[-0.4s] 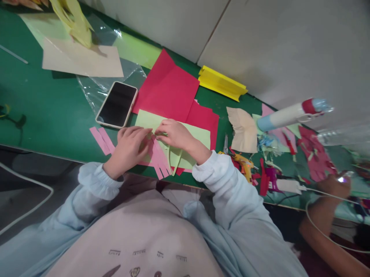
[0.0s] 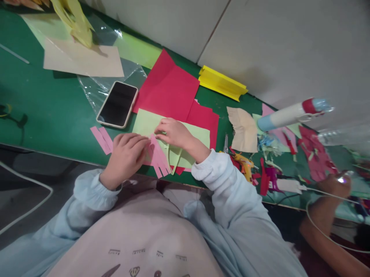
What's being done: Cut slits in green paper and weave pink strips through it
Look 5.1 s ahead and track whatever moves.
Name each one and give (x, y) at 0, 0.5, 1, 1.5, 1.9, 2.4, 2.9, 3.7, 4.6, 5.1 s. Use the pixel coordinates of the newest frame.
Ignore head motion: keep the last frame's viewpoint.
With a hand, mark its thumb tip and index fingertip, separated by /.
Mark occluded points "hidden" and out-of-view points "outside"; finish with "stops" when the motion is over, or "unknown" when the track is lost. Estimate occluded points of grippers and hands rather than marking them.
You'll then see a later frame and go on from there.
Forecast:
long folded light green paper strip: (176, 162) (176, 162) (176, 162) (180, 184) (171, 186) (168, 182) (163, 187) (164, 193) (163, 191) (169, 185)
narrow light green paper strip: (168, 152) (171, 147) (170, 144) (194, 137) (201, 142) (203, 146) stops
left hand: (145, 148)/(151, 142) (156, 156)/(164, 147) (163, 160)/(169, 158) (164, 172)/(173, 173) (152, 183)/(157, 182) (155, 191)/(155, 191) (158, 197)/(160, 186) (161, 200)/(165, 195) (155, 192)/(153, 192) (153, 179)/(154, 175)
right hand: (155, 136)/(155, 135) (177, 144)/(178, 142) (177, 144)/(177, 142) (197, 139)/(199, 137) (218, 152)/(214, 154) (160, 193)/(161, 185) (167, 195)/(164, 205) (163, 197)/(159, 200) (173, 192)/(172, 194) (182, 186)/(180, 190)

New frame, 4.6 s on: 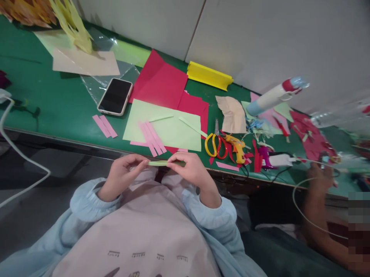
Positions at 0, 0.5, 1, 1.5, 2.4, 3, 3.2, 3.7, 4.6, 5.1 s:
long folded light green paper strip: (158, 163) (165, 161) (165, 164) (166, 162) (164, 155) (162, 157) (161, 156) (159, 152) (155, 151) (156, 153)
left hand: (150, 161)/(149, 164) (149, 156)/(151, 154) (155, 156)/(154, 155) (154, 153)/(152, 155) (152, 154)/(153, 154) (150, 155)/(151, 155) (149, 155)/(150, 154) (148, 154)/(150, 154) (146, 151)/(147, 149) (144, 150)/(147, 149)
right hand: (167, 164)/(166, 166) (176, 161)/(174, 164) (176, 163)/(174, 166) (176, 162)/(175, 164) (173, 154)/(172, 157) (171, 156)/(169, 159) (169, 154)/(168, 158) (166, 149)/(166, 151) stops

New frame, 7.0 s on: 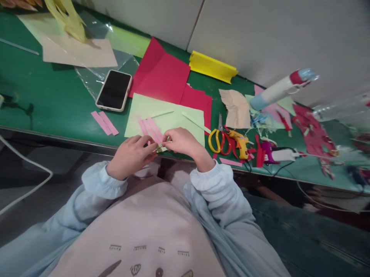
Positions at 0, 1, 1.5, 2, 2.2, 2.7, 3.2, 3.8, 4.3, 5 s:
left hand: (155, 153)/(156, 148) (154, 151)/(154, 147) (154, 152)/(155, 148) (144, 136)/(139, 115) (140, 131)/(140, 116) (135, 132)/(140, 118) (133, 132)/(139, 118) (129, 134)/(136, 123) (140, 147)/(152, 144) (149, 149)/(155, 148)
right hand: (165, 143)/(164, 145) (167, 155)/(164, 146) (167, 150)/(165, 144) (167, 149)/(164, 144) (168, 149)/(164, 144) (168, 149)/(164, 144) (169, 149)/(165, 145) (169, 149)/(165, 145) (169, 151)/(164, 147) (170, 154)/(165, 149)

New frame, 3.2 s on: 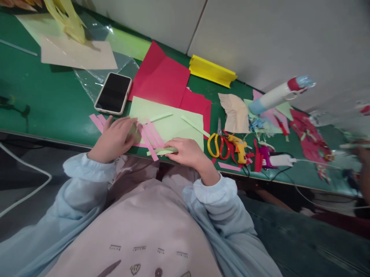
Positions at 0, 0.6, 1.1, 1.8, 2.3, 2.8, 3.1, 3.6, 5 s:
long folded light green paper strip: (163, 152) (162, 152) (163, 154) (164, 156) (165, 157) (170, 159) (167, 155) (164, 153) (163, 155)
left hand: (132, 136)/(138, 121) (127, 138)/(135, 127) (138, 152)/(151, 148) (148, 154)/(153, 152) (147, 153)/(152, 154) (146, 153)/(152, 154) (147, 153)/(152, 153) (146, 153)/(152, 152) (154, 148)/(162, 151)
right hand: (167, 153)/(164, 149) (167, 154)/(163, 149) (168, 155)/(163, 150) (169, 158)/(163, 153) (169, 159)/(164, 153) (174, 163)/(170, 157) (170, 159)/(167, 153) (169, 155)/(165, 150) (167, 155)/(166, 153)

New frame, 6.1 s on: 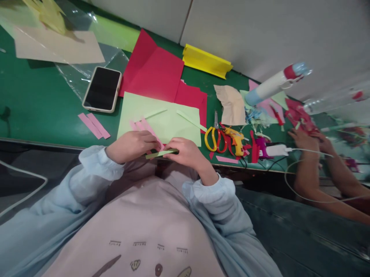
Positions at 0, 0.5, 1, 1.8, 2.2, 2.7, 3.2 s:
right hand: (163, 155)/(163, 152) (164, 153)/(164, 149) (164, 153)/(164, 150) (164, 153)/(165, 149) (164, 152)/(165, 148) (166, 150)/(164, 148) (169, 150)/(165, 149)

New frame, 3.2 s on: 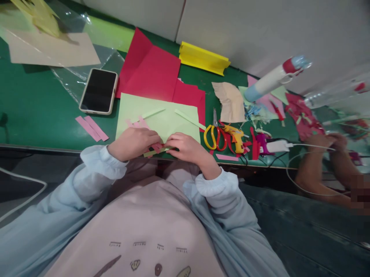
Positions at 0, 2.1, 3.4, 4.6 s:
right hand: (168, 150)/(164, 149) (167, 153)/(165, 153) (168, 150)/(164, 149) (175, 150)/(173, 146)

